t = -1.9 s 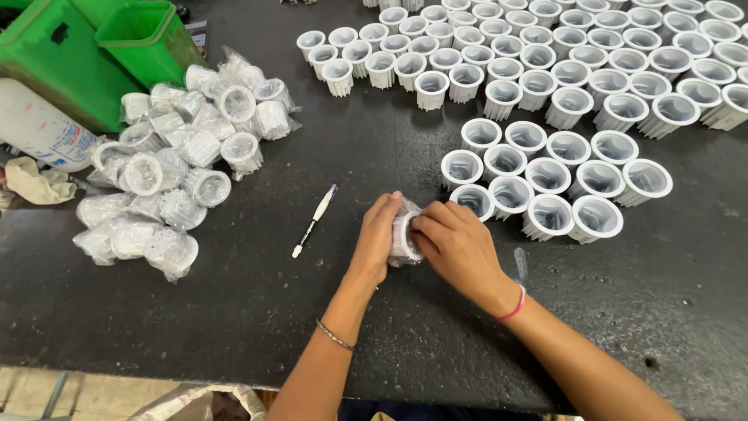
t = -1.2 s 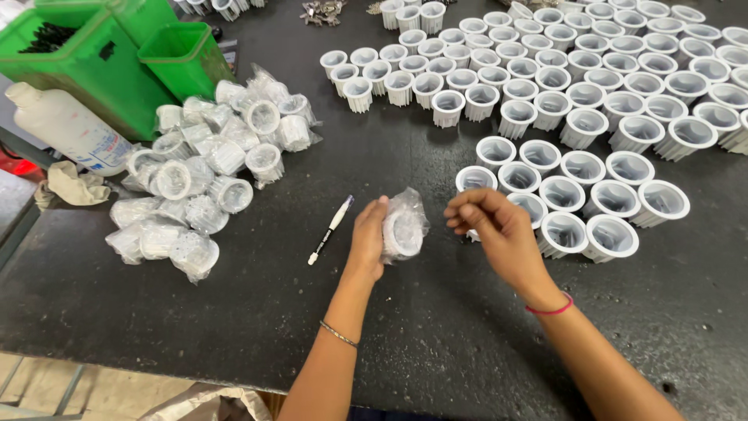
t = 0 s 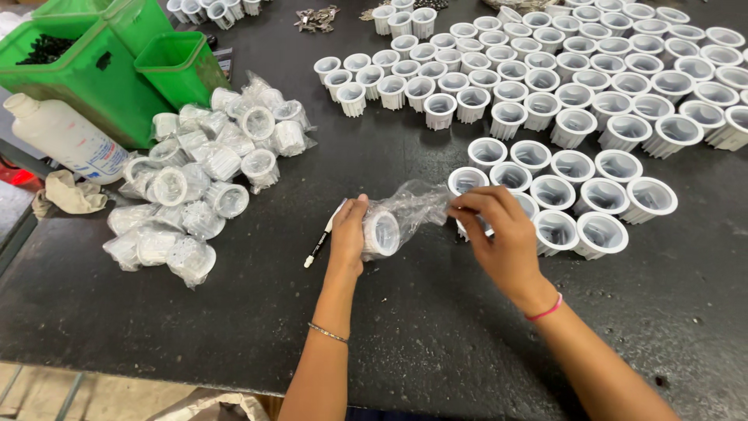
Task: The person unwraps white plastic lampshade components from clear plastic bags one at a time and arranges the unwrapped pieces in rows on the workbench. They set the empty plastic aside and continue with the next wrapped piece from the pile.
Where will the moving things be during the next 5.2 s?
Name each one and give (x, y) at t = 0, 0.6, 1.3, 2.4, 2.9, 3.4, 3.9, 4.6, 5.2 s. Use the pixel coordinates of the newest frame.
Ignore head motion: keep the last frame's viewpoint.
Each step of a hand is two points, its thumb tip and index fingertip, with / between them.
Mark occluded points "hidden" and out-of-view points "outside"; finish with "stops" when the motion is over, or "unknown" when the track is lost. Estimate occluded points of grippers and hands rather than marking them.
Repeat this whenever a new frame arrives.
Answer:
white ribbed lampshade cup: (380, 233) (367, 227) (391, 242) (429, 196) stops
white ribbed lampshade cup: (168, 187) (168, 187) (168, 187) (168, 187) (168, 187) (168, 187) (239, 176) (333, 201) (395, 243)
clear plastic bag: (408, 212) (390, 217) (417, 238) (381, 227) (436, 208) (449, 221) (462, 217) (434, 250) (432, 259)
clear plastic bag: (168, 187) (168, 187) (168, 187) (168, 187) (168, 187) (168, 187) (239, 176) (339, 200) (395, 243)
left hand: (363, 198)/(369, 213) (341, 194)/(351, 211) (375, 199)/(381, 216) (331, 183)/(334, 189) (413, 207)/(408, 209) (218, 174)/(144, 185) (270, 184)/(219, 156) (298, 192)/(338, 189) (370, 208)/(397, 224)
right hand: (456, 212)/(460, 201) (435, 253)/(422, 244) (427, 252)/(418, 227) (405, 262)/(429, 193) (453, 214)/(448, 193) (459, 217)/(451, 202) (477, 214)/(463, 200) (417, 255)/(425, 235) (409, 258)/(410, 240)

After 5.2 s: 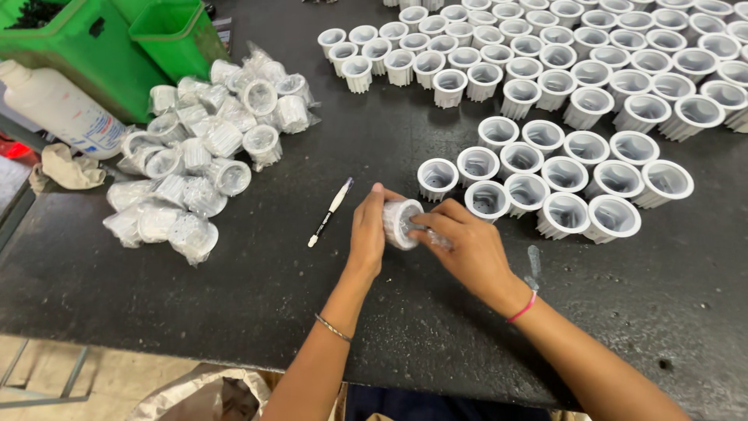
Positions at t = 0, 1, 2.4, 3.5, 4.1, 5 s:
white ribbed lampshade cup: (402, 223) (386, 220) (397, 223) (376, 204) (402, 213) (449, 133)
clear plastic bag: (438, 240) (487, 197) (446, 227) (446, 223) (443, 229) (482, 114)
clear plastic bag: (402, 223) (416, 209) (414, 218) (407, 208) (428, 216) (355, 170)
left hand: (376, 187)/(402, 205) (369, 187)/(385, 205) (374, 191)/(393, 209) (348, 181)/(366, 192) (391, 194)/(388, 199) (314, 175)/(303, 177)
right hand: (415, 238)/(416, 221) (459, 188)/(469, 183) (433, 230)/(428, 214) (428, 248)/(429, 183) (418, 236)/(422, 217) (454, 121)/(463, 112)

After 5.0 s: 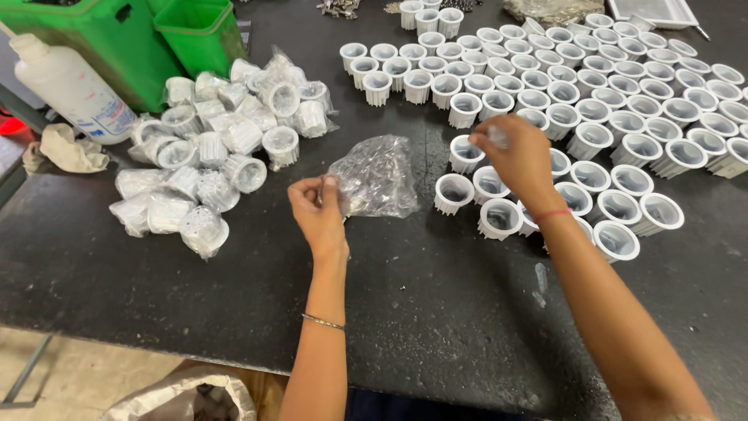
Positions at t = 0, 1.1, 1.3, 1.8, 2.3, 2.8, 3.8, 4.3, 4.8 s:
white ribbed lampshade cup: (282, 98) (282, 98) (282, 98) (273, 93) (329, 131) (362, 187) (384, 201) (380, 188) (400, 216)
clear plastic bag: (498, 137) (429, 240) (408, 255) (412, 253) (501, 220) outside hidden hidden hidden
clear plastic bag: (374, 178) (429, 240) (408, 255) (412, 253) (501, 220) outside hidden hidden hidden
clear plastic bag: (282, 98) (282, 98) (282, 98) (273, 93) (333, 129) (364, 182) (389, 201) (380, 186) (400, 218)
left hand: (330, 179)/(319, 181) (305, 134)/(283, 116) (282, 120)/(271, 66) (263, 105)/(275, 63) (348, 141)/(322, 130) (355, 181)/(344, 174) (391, 199)/(374, 184) (352, 175)/(368, 174) (380, 188)/(396, 194)
right hand: (471, 141)/(479, 133) (435, 262)/(427, 229) (419, 290)/(400, 248) (438, 278)/(408, 247) (506, 218)/(515, 207) outside outside outside (446, 236)/(439, 221)

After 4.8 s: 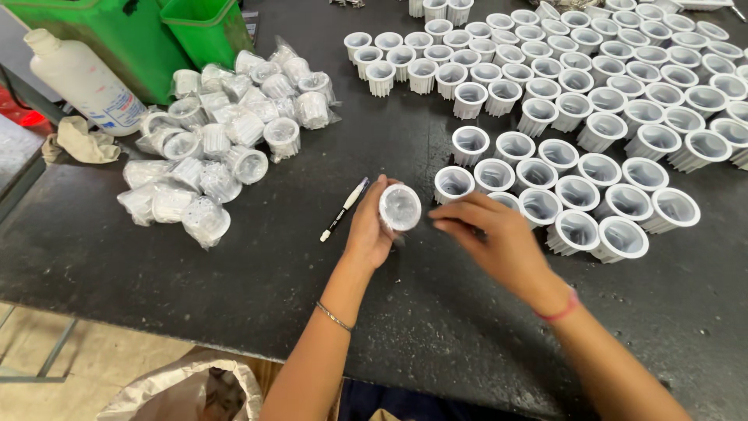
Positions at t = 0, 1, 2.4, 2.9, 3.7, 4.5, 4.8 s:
white ribbed lampshade cup: (400, 208) (376, 202) (408, 229) (415, 224) (432, 155) stops
clear plastic bag: (400, 210) (401, 211) (424, 232) (435, 226) (375, 185) (440, 206) (450, 211)
left hand: (379, 180)/(396, 186) (345, 180)/(358, 188) (393, 193)/(398, 203) (407, 204)/(398, 209) (328, 173)/(322, 183) (350, 145)/(339, 140) (306, 137)/(262, 120)
right hand: (439, 229)/(433, 213) (447, 223)/(444, 219) (441, 245)/(428, 216) (426, 237)/(429, 228) (435, 153)/(436, 139) (444, 214)/(436, 180) (445, 212)/(445, 194)

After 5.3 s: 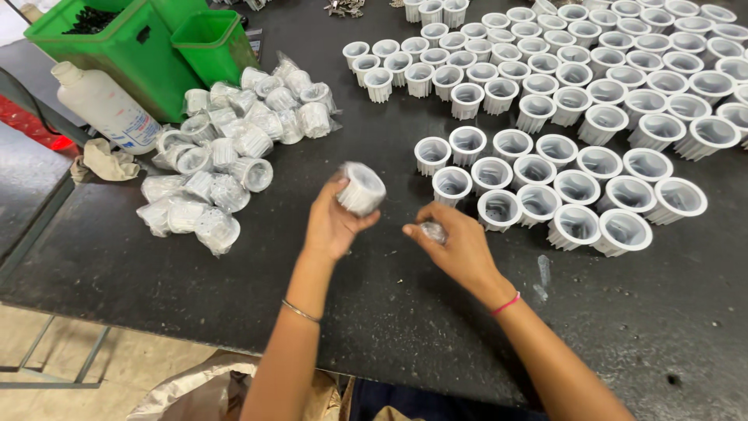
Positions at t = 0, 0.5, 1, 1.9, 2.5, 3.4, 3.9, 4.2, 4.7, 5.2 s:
white ribbed lampshade cup: (361, 188) (392, 229) (370, 217) (362, 208) (381, 219) (388, 234) (494, 190) (697, 255) (676, 239) (676, 239)
clear plastic bag: (432, 232) (417, 244) (454, 215) (454, 229) (444, 226) hidden hidden (708, 274) outside outside
clear plastic bag: (360, 188) (392, 227) (400, 208) (387, 203) (408, 215) (402, 219) (336, 198) (356, 197) (528, 320) outside
left hand: (339, 184)/(349, 174) (377, 199)/(395, 210) (362, 195)/(378, 207) (338, 190)/(353, 196) (362, 193)/(374, 208) (374, 198)/(363, 202) (301, 190)/(291, 188) (315, 197)/(313, 182) (497, 291)/(507, 289) (553, 393)/(580, 354)
right hand: (406, 231)/(422, 221) (403, 243)/(402, 226) (430, 214)/(427, 209) (426, 236)/(422, 225) (416, 252)/(429, 180) (410, 224)/(408, 241) (520, 206)/(514, 206) (690, 264)/(697, 252) (525, 356)/(579, 294) outside

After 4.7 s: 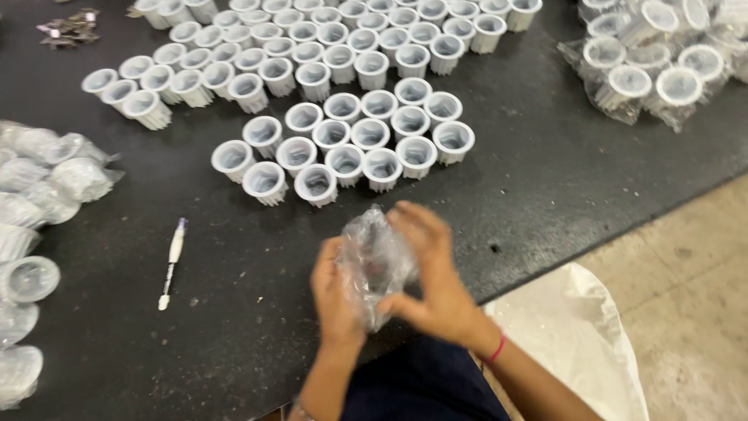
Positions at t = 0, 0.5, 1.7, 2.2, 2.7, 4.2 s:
clear plastic bag: (553, 228) (625, 308) hidden hidden hidden hidden
clear plastic bag: (375, 264) (625, 308) hidden hidden hidden hidden
black and white pen: (173, 263) (173, 263) (173, 263) (173, 263) (187, 232) (104, 295)
left hand: (354, 252)/(361, 246) (418, 312)/(426, 268) (127, 334)/(130, 321) (131, 312)/(133, 301) (196, 233)/(178, 225) (232, 206)/(204, 176)
right hand: (383, 297)/(393, 222) (643, 315)/(630, 307) (481, 294)/(471, 273) unknown

